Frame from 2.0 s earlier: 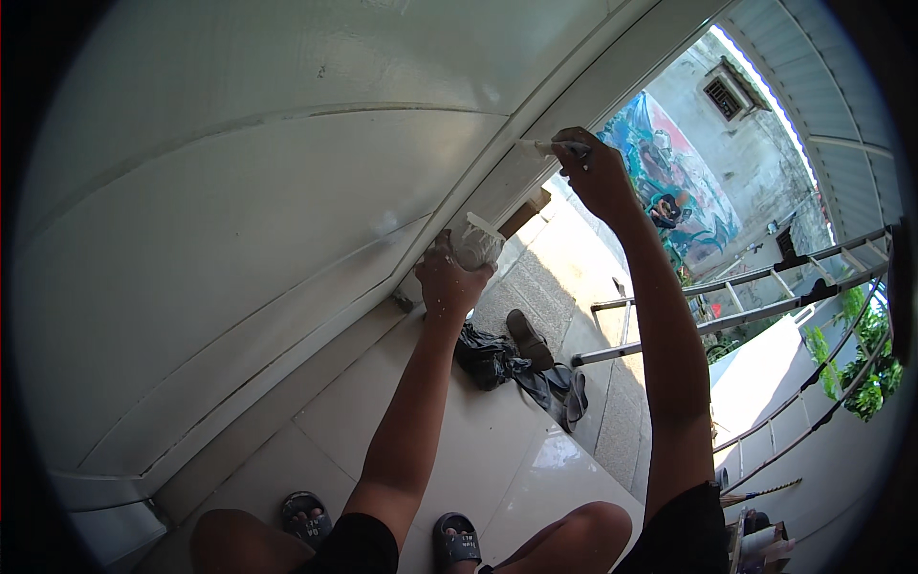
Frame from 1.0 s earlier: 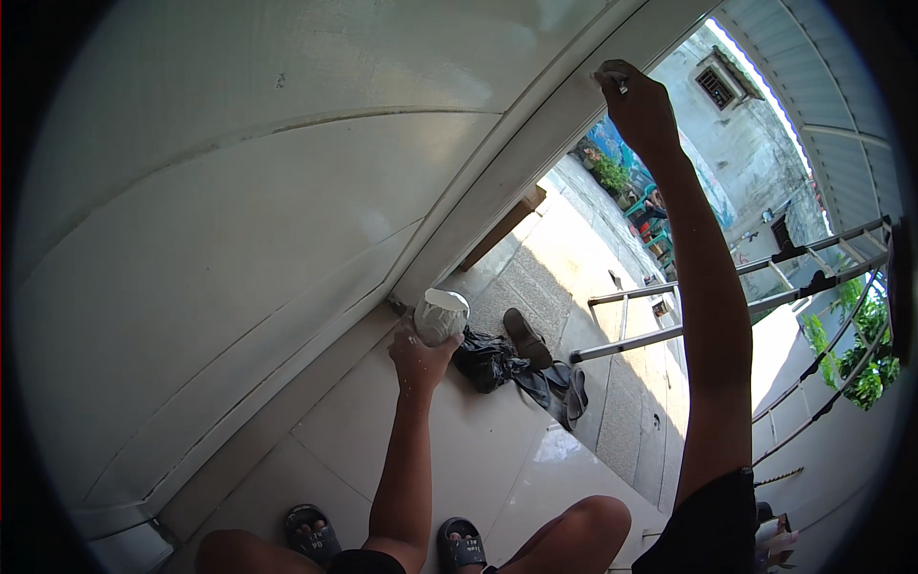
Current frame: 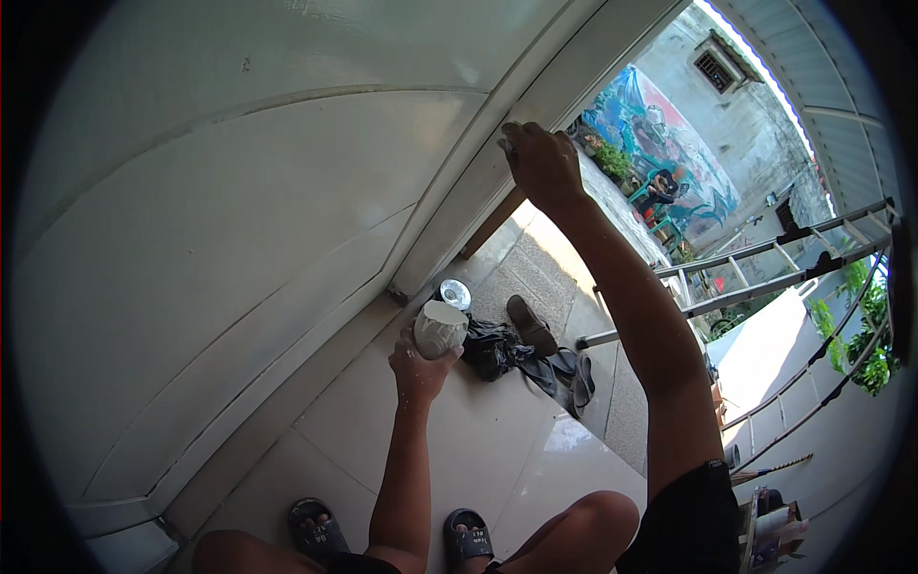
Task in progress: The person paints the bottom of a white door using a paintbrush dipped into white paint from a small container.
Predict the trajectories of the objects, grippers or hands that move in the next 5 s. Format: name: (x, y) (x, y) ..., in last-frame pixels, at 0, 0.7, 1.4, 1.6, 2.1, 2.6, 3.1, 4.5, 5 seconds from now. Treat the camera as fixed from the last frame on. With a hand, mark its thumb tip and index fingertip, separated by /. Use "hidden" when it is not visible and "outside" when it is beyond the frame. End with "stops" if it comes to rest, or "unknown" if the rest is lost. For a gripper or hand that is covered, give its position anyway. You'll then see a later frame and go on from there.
small white paint container: (439, 330) (426, 328) (413, 328) (398, 329) (428, 322) (418, 314) (429, 312) (431, 300) (427, 299)
paintbrush: (506, 141) (503, 163) (494, 152) (516, 157) (522, 151) (596, 88) (497, 195) (524, 143) (497, 157)
left hand: (458, 349)/(419, 324) (446, 344)/(409, 317) (431, 343)/(395, 319) (420, 343)/(381, 322) (452, 336)/(409, 311) (443, 329)/(397, 305) (456, 327)/(409, 302) (453, 316)/(410, 290) (455, 316)/(410, 287)
right hand: (505, 143)/(507, 130) (498, 176)/(497, 160) (491, 169)/(488, 150) (507, 155)/(509, 151) (517, 162)/(517, 148) (593, 86)/(594, 75) (497, 189)/(496, 178) (516, 134)/(520, 135) (492, 171)/(492, 153)

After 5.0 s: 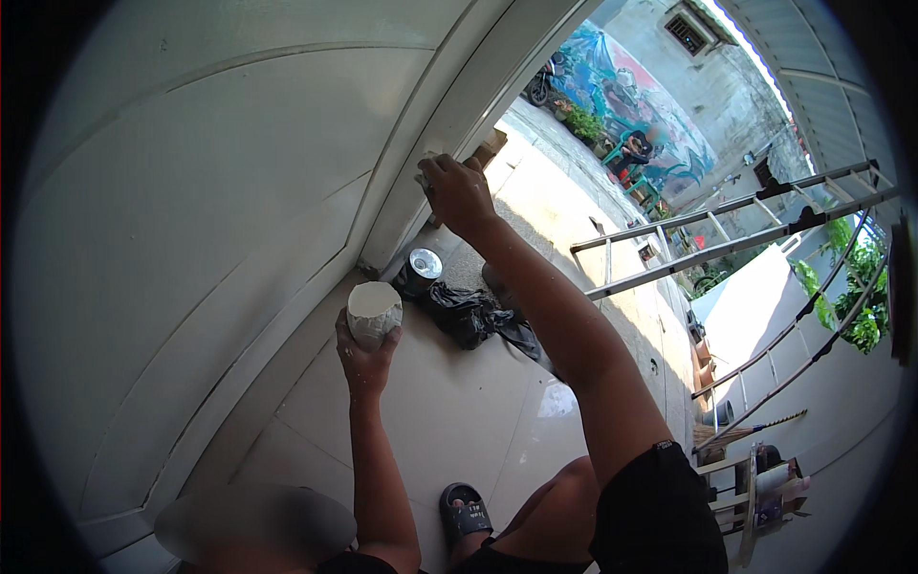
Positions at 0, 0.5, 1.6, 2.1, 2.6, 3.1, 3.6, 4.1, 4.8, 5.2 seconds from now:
small white paint container: (373, 313) (375, 308) (408, 307) (406, 295) (404, 296) (399, 289) (390, 279) (387, 239) (379, 310) (374, 333)
paintbrush: (426, 168) (480, 225) (441, 313) (433, 309) (451, 278) (447, 271) (439, 264) (423, 222) (425, 206) (416, 186)
left hand: (399, 326)/(357, 303) (405, 323)/(344, 289) (436, 320)/(372, 283) (430, 320)/(374, 272) (430, 318)/(370, 273) (422, 312)/(366, 274) (417, 299)/(356, 270) (407, 259)/(359, 230) (400, 320)/(361, 304) (392, 341)/(350, 330)
right hand: (422, 182)/(421, 164) (503, 195)/(495, 210) (444, 329)/(435, 306) (434, 320)/(422, 298) (461, 276)/(455, 266) (459, 280)/(455, 262) (464, 273)/(455, 252) (436, 230)/(432, 213) (420, 210)/(421, 198) (412, 193)/(414, 179)

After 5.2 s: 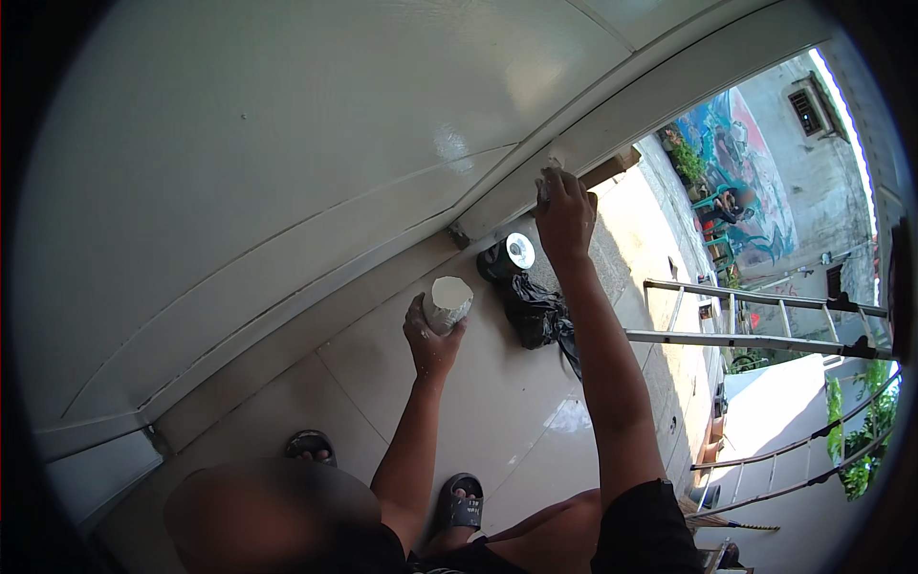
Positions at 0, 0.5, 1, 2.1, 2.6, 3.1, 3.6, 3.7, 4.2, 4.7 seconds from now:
small white paint container: (448, 304) (430, 332) (419, 344) (415, 348) (420, 350) (420, 342) (429, 338) stops
paintbrush: (546, 178) (605, 156) (503, 188) (626, 133) (549, 155) (666, 128) (556, 190) (574, 180) (579, 180) (683, 119)
left hand: (463, 318)/(424, 293) (447, 346)/(406, 322) (434, 355)/(393, 333) (431, 359)/(392, 336) (434, 361)/(395, 339) (440, 353)/(396, 331) (448, 349)/(404, 326) (447, 348)/(402, 325) (451, 351)/(405, 328) (449, 345)/(400, 322)
right hand: (540, 183)/(546, 170) (597, 150)/(603, 140) (502, 191)/(507, 181) (615, 129)/(620, 121) (541, 168)/(547, 153) (660, 128)/(666, 115) (551, 193)/(557, 178) (565, 180)/(570, 170) (570, 189)/(576, 172) (667, 127)/(676, 112)

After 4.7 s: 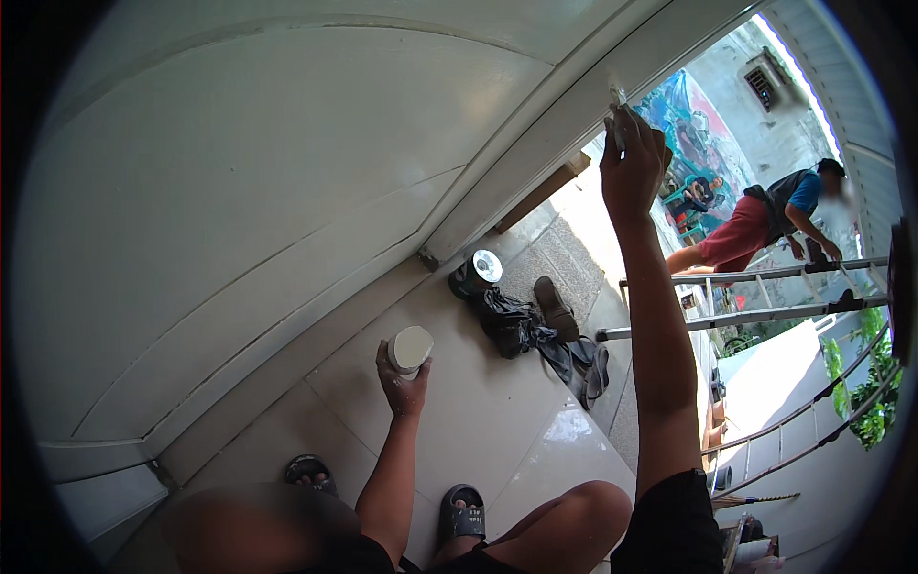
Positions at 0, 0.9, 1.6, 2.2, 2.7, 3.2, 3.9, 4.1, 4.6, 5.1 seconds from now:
small white paint container: (409, 350) (412, 347) (467, 328) (520, 344) (528, 352) (532, 352) (545, 361) stops
paintbrush: (617, 118) (562, 165) (587, 313) (583, 353) (597, 361) (601, 366) (587, 371) (585, 370) (586, 367) (589, 362)
left hand: (430, 360)/(383, 343) (433, 357)/(386, 340) (488, 344)/(438, 310) (535, 362)/(498, 319) (540, 367)/(511, 328) (543, 368)/(515, 329) (552, 375)/(531, 340) (553, 375)/(531, 341) (553, 373)/(531, 341) (550, 369)/(526, 334)
right hand: (603, 128)/(609, 113) (558, 168)/(562, 150) (611, 318)/(602, 309) (595, 346)/(588, 347) (616, 355)/(608, 354) (616, 357)/(610, 361) (592, 355)/(592, 364) (587, 353)/(586, 364) (589, 349)/(586, 364) (600, 340)/(591, 355)

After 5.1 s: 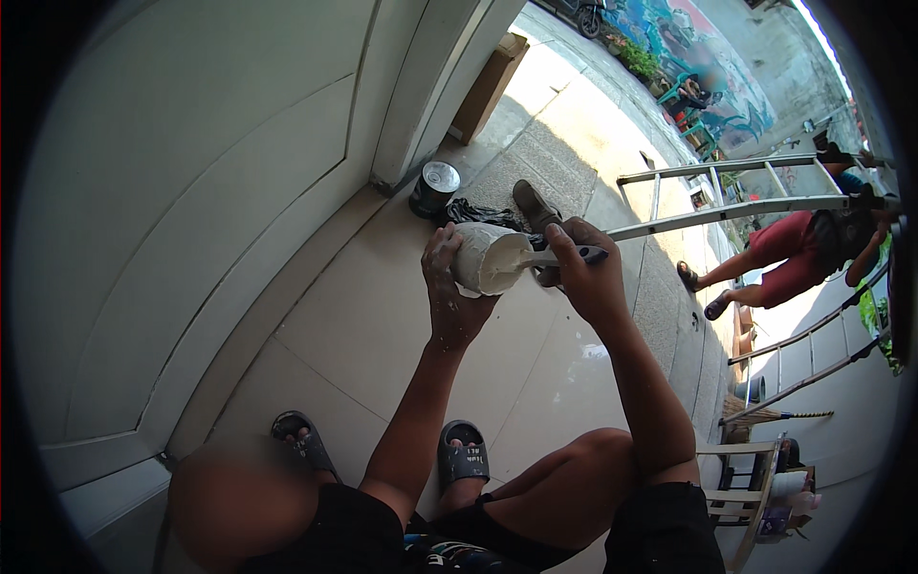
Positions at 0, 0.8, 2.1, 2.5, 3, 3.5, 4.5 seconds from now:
small white paint container: (491, 258) (446, 224) (410, 192) (372, 198) (388, 295) (386, 317) (385, 321)
paintbrush: (545, 257) (523, 230) (478, 201) (436, 163) (424, 94) (387, 164) (413, 107)
left hand: (509, 274)/(457, 234) (466, 250)/(415, 205) (431, 218)/(376, 180) (392, 217)/(344, 191) (402, 305)/(357, 288) (405, 324)/(362, 305) (398, 334)/(358, 312)
right hand: (552, 226)/(547, 248) (527, 241)/(535, 229) (486, 222)/(494, 204) (440, 181)/(446, 161) (421, 109)/(424, 92) (390, 168)/(387, 154) (411, 114)/(412, 95)

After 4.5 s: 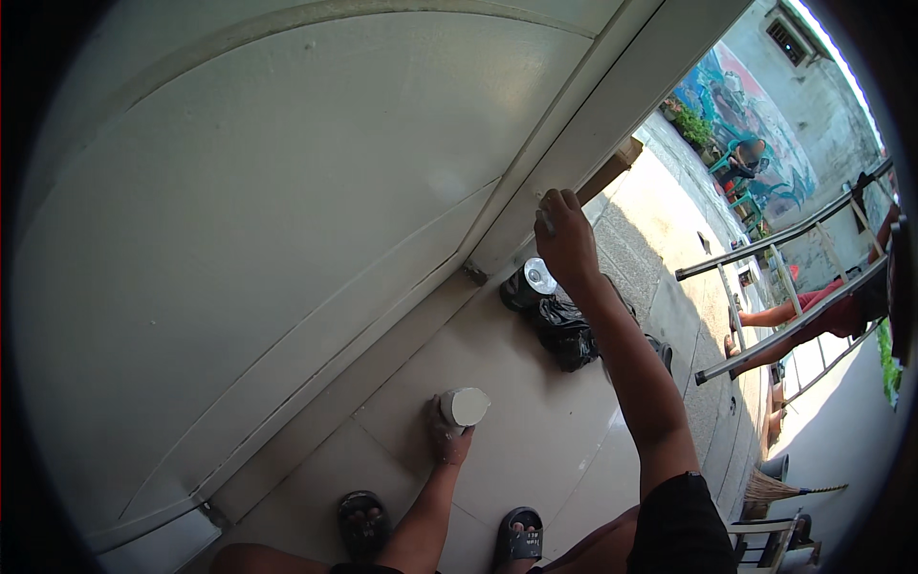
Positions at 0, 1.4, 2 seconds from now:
paintbrush: (544, 215) (533, 260) (512, 274)
right hand: (540, 222)/(544, 202) (534, 272)/(533, 255) (508, 291)/(511, 279)

